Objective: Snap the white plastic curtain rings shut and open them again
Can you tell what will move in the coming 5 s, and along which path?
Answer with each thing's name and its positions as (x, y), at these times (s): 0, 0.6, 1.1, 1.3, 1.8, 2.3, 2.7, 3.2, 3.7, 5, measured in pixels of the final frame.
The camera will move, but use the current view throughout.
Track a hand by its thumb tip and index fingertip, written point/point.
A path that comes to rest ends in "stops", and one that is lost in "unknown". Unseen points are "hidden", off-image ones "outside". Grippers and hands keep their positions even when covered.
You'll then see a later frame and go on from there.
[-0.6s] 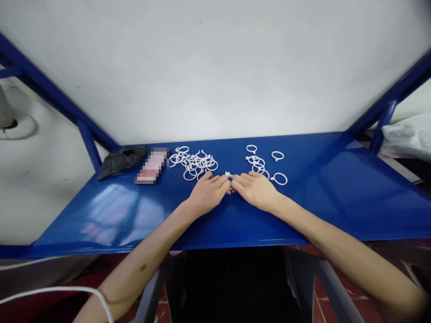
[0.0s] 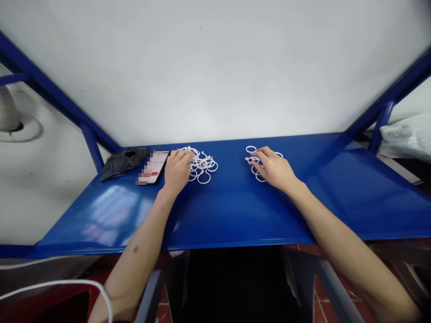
bunch of white curtain rings: (257, 169) (259, 171) (258, 172) (257, 166) (249, 166) (231, 175) (233, 172) hidden hidden hidden
white plastic curtain ring: (280, 179) (280, 179) (280, 179) (280, 179) (280, 179) (280, 179) (280, 179) (280, 179) (282, 181) (233, 185)
left hand: (192, 159)/(198, 158) (198, 161)/(203, 160) (207, 167)/(212, 167) (208, 167)/(213, 168) (214, 171)/(219, 171) (230, 183)/(226, 188) (227, 180)/(229, 184) (198, 163)/(199, 160) (210, 168)/(211, 170) (232, 190)/(234, 191)
right hand: (252, 163)/(251, 156) (262, 163)/(260, 163) (266, 181)/(263, 183) (265, 171)/(263, 171) (253, 173)/(253, 174) (233, 184)/(235, 189) (237, 182)/(234, 185) (276, 170)/(268, 167) (278, 175)/(268, 172) (262, 165)/(261, 160)

